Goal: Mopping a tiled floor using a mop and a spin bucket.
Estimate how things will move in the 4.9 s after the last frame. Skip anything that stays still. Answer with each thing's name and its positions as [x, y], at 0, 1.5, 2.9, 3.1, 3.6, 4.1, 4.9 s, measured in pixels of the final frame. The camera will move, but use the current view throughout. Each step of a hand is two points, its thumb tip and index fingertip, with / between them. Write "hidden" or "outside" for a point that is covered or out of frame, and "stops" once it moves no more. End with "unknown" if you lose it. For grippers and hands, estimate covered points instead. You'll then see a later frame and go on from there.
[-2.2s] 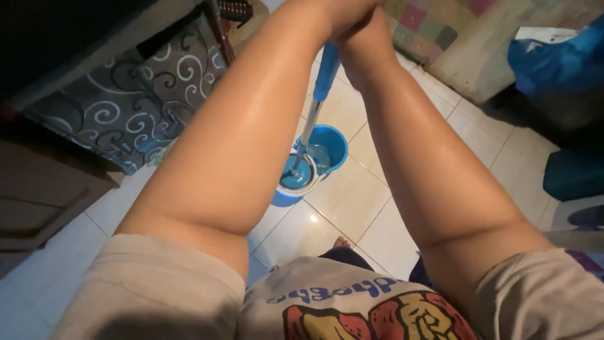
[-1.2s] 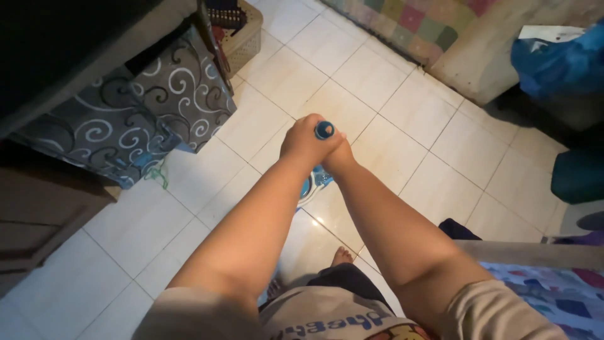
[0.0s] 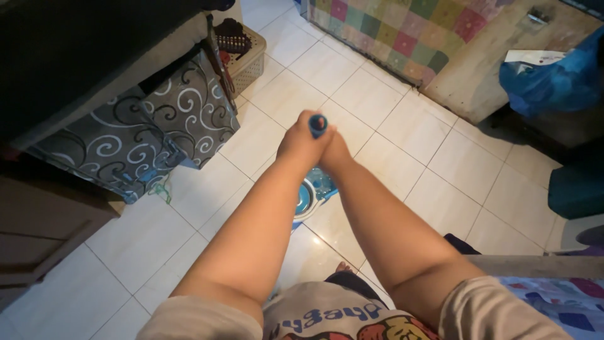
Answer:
blue-handled spin mop: [312, 156] [301, 162] [310, 145] [309, 147] [304, 172] [308, 147] [298, 164]
left hand: [335, 129]/[316, 115] [325, 119]/[302, 101] [357, 66]/[334, 49] [348, 86]/[322, 62] [323, 146]/[294, 127] [350, 66]/[321, 47] [319, 122]/[297, 110]
right hand: [303, 141]/[306, 136] [299, 129]/[306, 127] [308, 80]/[320, 76] [307, 101]/[313, 98] [295, 154]/[297, 147] [304, 79]/[316, 73] [298, 129]/[303, 131]

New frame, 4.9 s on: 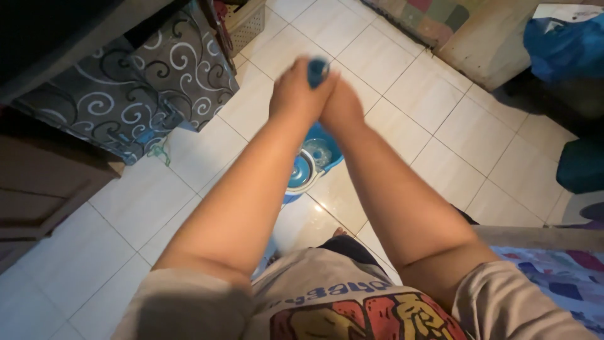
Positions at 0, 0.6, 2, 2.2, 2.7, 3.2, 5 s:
blue-handled spin mop: [310, 123] [309, 124] [317, 139] [314, 144] [314, 112] [312, 141] [314, 147]
left hand: [337, 76]/[312, 62] [341, 68]/[319, 57] [345, 104]/[324, 94] [340, 116]/[323, 111] [369, 20]/[338, 5] [337, 109]/[319, 99] [339, 119]/[319, 111]
right hand: [313, 84]/[317, 87] [304, 84]/[308, 83] [314, 113]/[317, 114] [317, 122]/[317, 121] [321, 32]/[339, 19] [313, 117]/[313, 116] [315, 126]/[324, 125]

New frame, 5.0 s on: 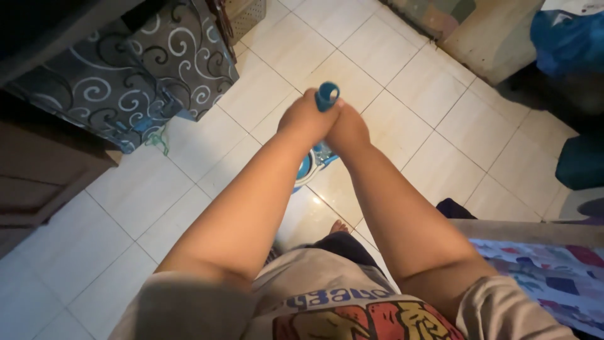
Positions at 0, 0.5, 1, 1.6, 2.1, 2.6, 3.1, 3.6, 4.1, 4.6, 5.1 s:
blue-handled spin mop: [315, 132] [352, 89] [317, 120] [310, 132] [322, 109] [329, 119] [329, 125] [359, 73] [393, 47] [412, 39] [436, 35]
left hand: [341, 103]/[320, 95] [420, 14]/[391, 3] [344, 84]/[318, 66] [332, 120]/[312, 103] [382, 20]/[351, 2] outside outside [295, 92]/[287, 83] [327, 112]/[321, 106] [337, 74]/[344, 92] [403, 25]/[388, 73]
right hand: [316, 111]/[325, 110] [351, 25]/[375, 17] [309, 96]/[313, 86] [311, 124]/[309, 122] [330, 49]/[340, 29] [330, 72]/[343, 46] [337, 53]/[350, 34] outside unknown

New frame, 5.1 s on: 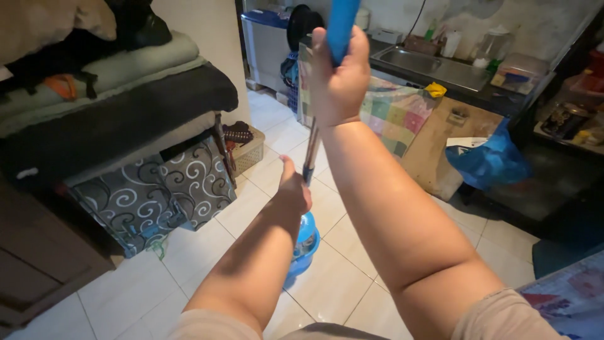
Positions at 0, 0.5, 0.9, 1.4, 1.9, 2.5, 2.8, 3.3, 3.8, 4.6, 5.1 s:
blue-handled spin mop: [311, 161] [350, 206] [368, 225] [385, 238] [391, 254] [386, 271] [384, 259] [385, 254] [377, 268] [353, 237] [352, 207]
left hand: [314, 159]/[319, 188] [364, 195]/[353, 170] [387, 201]/[376, 194] [402, 233]/[398, 219] [410, 258]/[409, 249] [407, 309]/[415, 294] [365, 292]/[368, 273] [340, 288]/[341, 279] [341, 283]/[342, 277] [319, 248]/[321, 240] [348, 244]/[359, 234]
right hand: [318, 35]/[336, 28] [362, 81]/[373, 90] [382, 131]/[392, 127] [389, 217]/[396, 204] [417, 231]/[411, 237] [430, 307]/[422, 306] [422, 279]/[416, 275] [437, 286]/[436, 282] [412, 329]/[418, 326] [364, 283]/[371, 280] [359, 247]/[364, 244]

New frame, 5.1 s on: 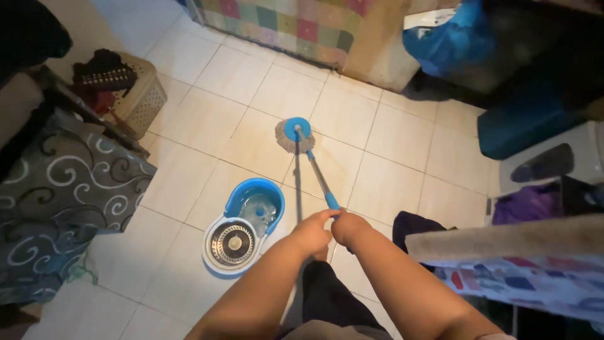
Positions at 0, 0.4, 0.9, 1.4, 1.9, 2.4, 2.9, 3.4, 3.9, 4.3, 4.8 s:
blue-handled spin mop: [317, 173] [312, 108] [323, 115] [355, 194] [344, 199] [347, 127] [355, 103] [361, 183] [365, 263] [377, 333] [378, 328]
left hand: [325, 232]/[335, 212] [312, 190]/[313, 173] [327, 178]/[327, 166] [330, 213]/[332, 199] [337, 223]/[339, 210] [327, 190]/[328, 180] [322, 175]/[326, 165] [318, 223]/[321, 212] [340, 287]/[344, 271] outside outside/[384, 331]
right hand: [338, 226]/[341, 214] [335, 154]/[338, 146] [350, 164]/[351, 157] [387, 254]/[386, 247] [370, 254]/[371, 250] [363, 172]/[366, 169] [368, 147]/[371, 145] [376, 237]/[379, 231] [369, 324]/[374, 325] outside outside

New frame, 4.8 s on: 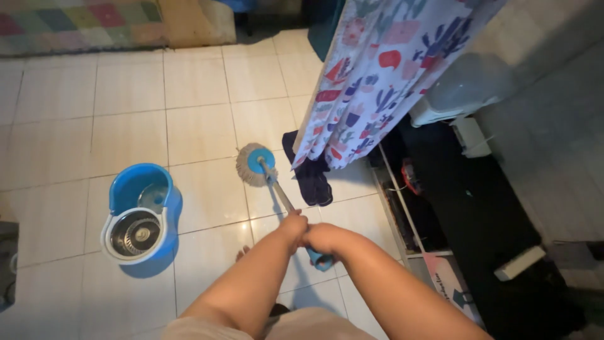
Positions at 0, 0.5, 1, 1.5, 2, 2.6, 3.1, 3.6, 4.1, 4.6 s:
blue-handled spin mop: [286, 204] [238, 147] [233, 140] [232, 120] [227, 122] [221, 126] [221, 131] [221, 111] [222, 92] [252, 103]
dark navy cloth: [310, 175] [310, 175] [310, 175] [310, 175] [315, 156] [280, 102] [239, 10] stops
left hand: [305, 221]/[302, 210] [241, 172]/[242, 163] [231, 169]/[221, 162] [229, 137]/[228, 143] [227, 135]/[225, 142] [221, 145]/[217, 153] [221, 148]/[216, 157] [216, 127]/[223, 135] [223, 89]/[230, 101] [263, 119]/[269, 127]
right hand: [298, 243]/[298, 243] [257, 164]/[260, 167] [268, 152]/[275, 150] [275, 142]/[281, 142] [283, 150]/[287, 151] [292, 45]/[293, 48] [262, 26]/[269, 14] [256, 106]/[258, 102] [235, 83]/[240, 99] [266, 136]/[268, 145]

